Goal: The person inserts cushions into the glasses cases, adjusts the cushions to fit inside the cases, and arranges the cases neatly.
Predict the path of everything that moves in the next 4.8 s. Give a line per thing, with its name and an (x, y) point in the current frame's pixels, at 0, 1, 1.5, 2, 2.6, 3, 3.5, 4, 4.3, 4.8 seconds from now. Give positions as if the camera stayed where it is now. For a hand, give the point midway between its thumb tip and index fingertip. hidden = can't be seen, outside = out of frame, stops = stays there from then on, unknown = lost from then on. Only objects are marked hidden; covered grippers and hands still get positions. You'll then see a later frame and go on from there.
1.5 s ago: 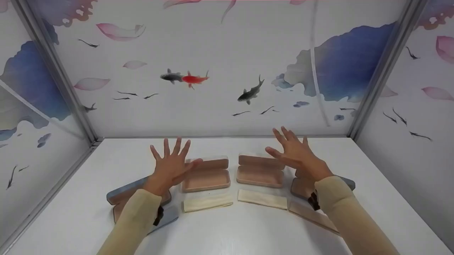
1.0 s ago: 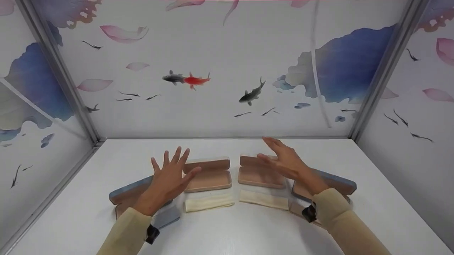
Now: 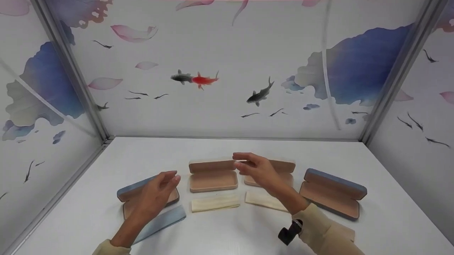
light blue cloth cushion: (160, 223) (160, 223) (160, 223) (160, 223) (152, 226) (155, 226) (148, 224) (148, 207) (147, 200) (148, 198)
left hand: (183, 174) (143, 200) (135, 214) (138, 223) (139, 229) (140, 230) (136, 222) (134, 206) (131, 200) (133, 200)
right hand: (237, 160) (201, 181) (187, 193) (185, 200) (182, 207) (184, 210) (181, 207) (181, 192) (178, 185) (179, 182)

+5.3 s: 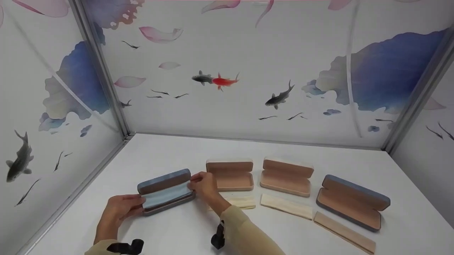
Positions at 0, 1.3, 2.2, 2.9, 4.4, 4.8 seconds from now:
left hand: (148, 198) (148, 200) (163, 182) (190, 174) (212, 194) (214, 195)
right hand: (194, 182) (194, 183) (215, 173) (247, 168) (254, 194) (254, 195)

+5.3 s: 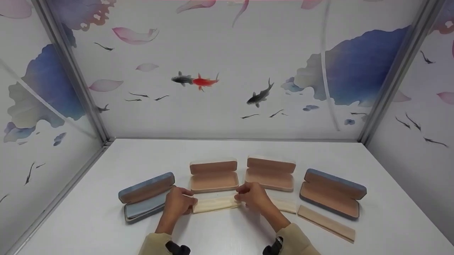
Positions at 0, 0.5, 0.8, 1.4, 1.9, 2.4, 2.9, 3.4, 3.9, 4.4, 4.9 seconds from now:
left hand: (198, 197) (187, 190) (171, 178) (136, 174) (120, 187) (126, 188) (130, 192) (131, 196) stops
right hand: (238, 195) (231, 188) (219, 173) (189, 167) (175, 175) (174, 177) (174, 177) (174, 179) (174, 181) (175, 185) (178, 185)

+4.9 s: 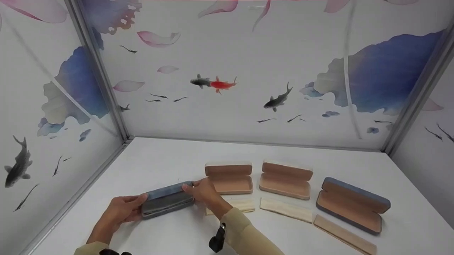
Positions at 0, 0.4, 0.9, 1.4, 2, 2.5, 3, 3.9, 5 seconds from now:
left hand: (149, 196) (149, 199) (150, 205) (149, 206) (153, 197) (179, 174) (198, 160) (216, 179) (214, 200)
right hand: (192, 185) (192, 186) (192, 191) (194, 191) (197, 186) (222, 167) (245, 168) (253, 183) (252, 199)

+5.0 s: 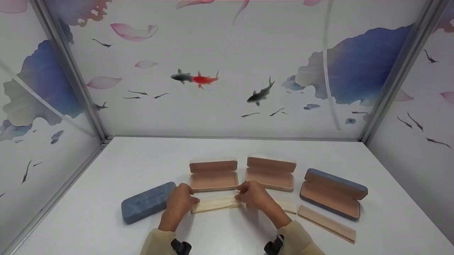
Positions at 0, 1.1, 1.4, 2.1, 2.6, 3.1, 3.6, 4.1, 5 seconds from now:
cream cloth cushion: (216, 204) (218, 196) (218, 189) (215, 177) (213, 173) (213, 171) (212, 173) (213, 176) (213, 180)
left hand: (199, 197) (202, 192) (202, 186) (196, 175) (195, 171) (194, 170) (194, 171) (194, 174) (195, 176)
right hand: (238, 194) (239, 190) (240, 185) (240, 173) (238, 167) (238, 166) (237, 167) (238, 170) (237, 173)

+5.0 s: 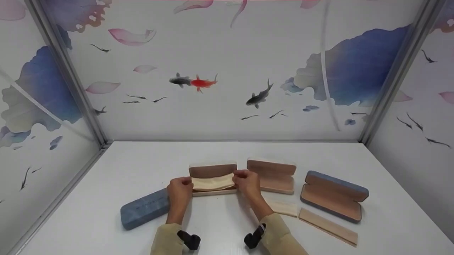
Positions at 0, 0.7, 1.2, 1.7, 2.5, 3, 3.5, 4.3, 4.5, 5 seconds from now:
left hand: (195, 180) (193, 177) (194, 167) (198, 167) (198, 171) (197, 173) (197, 177) (199, 181) stops
right hand: (237, 176) (241, 173) (244, 165) (240, 162) (236, 166) (236, 171) (235, 175) (234, 177) stops

